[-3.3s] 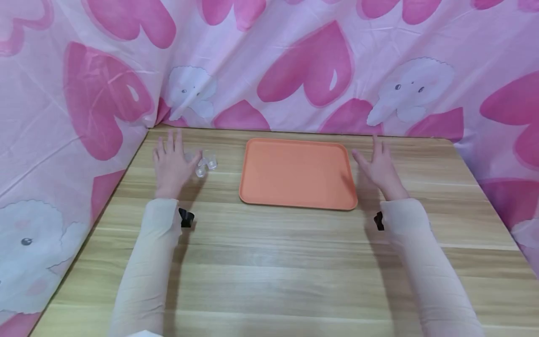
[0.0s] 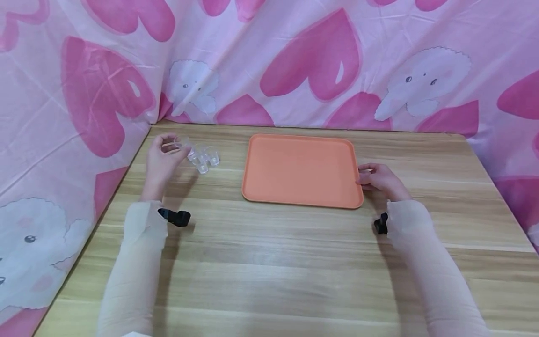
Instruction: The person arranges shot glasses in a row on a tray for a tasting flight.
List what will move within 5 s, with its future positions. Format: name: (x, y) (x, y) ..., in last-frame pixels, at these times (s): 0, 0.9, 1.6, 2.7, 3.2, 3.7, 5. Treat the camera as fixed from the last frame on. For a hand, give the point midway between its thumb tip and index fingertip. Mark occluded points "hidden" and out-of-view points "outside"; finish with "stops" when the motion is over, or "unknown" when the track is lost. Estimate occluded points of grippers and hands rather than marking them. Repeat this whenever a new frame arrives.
clear shot glass: (186, 148) (246, 161) (260, 168) (273, 166) stops
left hand: (182, 141) (248, 158) (262, 164) (275, 161) (269, 160) (230, 145) (197, 158)

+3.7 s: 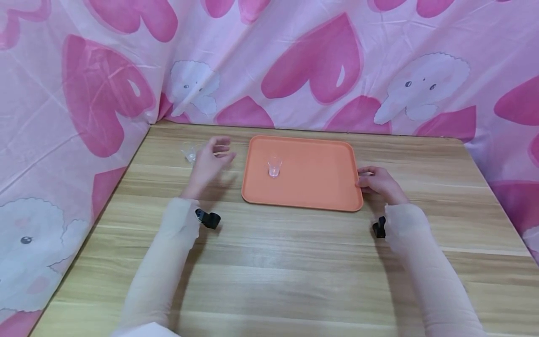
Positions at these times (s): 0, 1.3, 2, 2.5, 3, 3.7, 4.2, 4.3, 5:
clear shot glass: (275, 168) (275, 168) (275, 168) (275, 168) (275, 168) (275, 168) (278, 167) (279, 167) (288, 168)
clear shot glass: hidden (201, 166) (202, 166) (206, 168) (229, 164) (259, 166) (265, 168) (266, 168) (275, 168)
left hand: (231, 146) (197, 159) (199, 162) (203, 161) (228, 156) (259, 161) (266, 163) (267, 163) (277, 162)

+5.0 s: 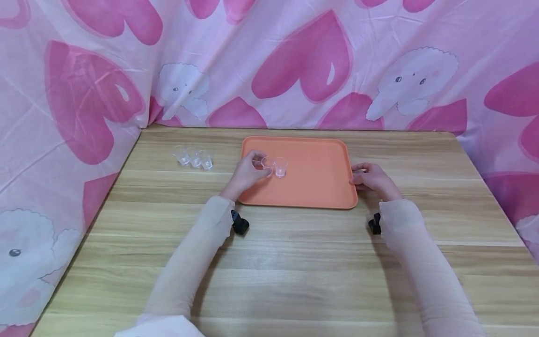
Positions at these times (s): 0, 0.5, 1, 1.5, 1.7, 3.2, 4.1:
clear shot glass: (280, 168) (288, 168) (297, 169) (303, 169) stops
clear shot glass: (268, 168) (276, 168) (285, 168) (291, 168) stops
left hand: (269, 163) (278, 163) (287, 164) (294, 164) (295, 164) (196, 153) (202, 154)

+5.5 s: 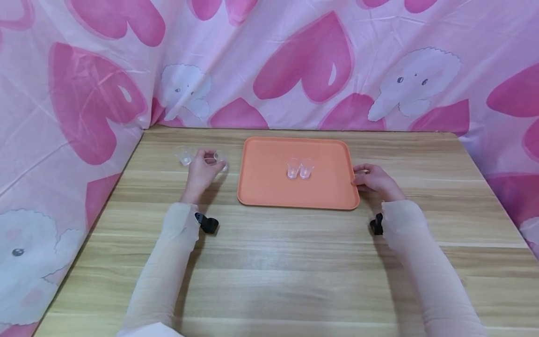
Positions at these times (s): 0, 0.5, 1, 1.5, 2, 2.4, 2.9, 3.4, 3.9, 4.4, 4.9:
clear shot glass: (222, 162) (244, 162) (272, 168) (281, 168) (285, 169) stops
left hand: (220, 157) (245, 156) (273, 165) (283, 166) (287, 166) (289, 165) (281, 163) (237, 150) (199, 147) (187, 154) (189, 155)

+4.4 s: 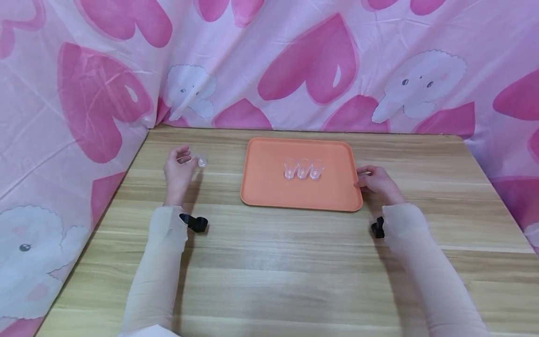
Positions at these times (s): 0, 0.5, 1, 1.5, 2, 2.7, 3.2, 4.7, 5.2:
clear shot glass: (201, 159) (201, 159) (205, 160) (210, 160) (214, 160) (248, 163) (268, 169) (277, 169) (277, 169)
left hand: (192, 154) (193, 155) (200, 155) (204, 153) (208, 155) (246, 155) (268, 163) (273, 164) (229, 148)

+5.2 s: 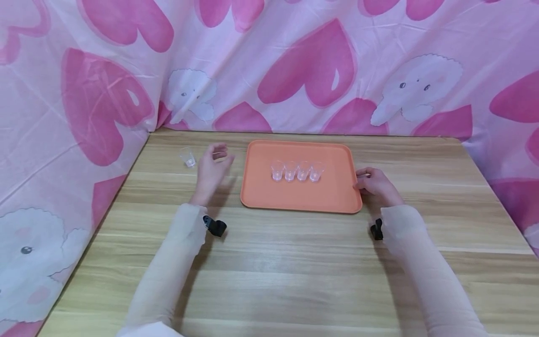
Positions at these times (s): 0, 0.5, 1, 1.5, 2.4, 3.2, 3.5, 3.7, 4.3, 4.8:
clear shot glass: (189, 158) (189, 158) (189, 158) (190, 160) (196, 162) (239, 162) (245, 164) (250, 166) (259, 171) (263, 170)
left hand: (229, 150) (191, 145) (177, 152) (184, 153) (188, 152) (236, 154) (243, 157) (249, 159) (259, 165) (263, 166)

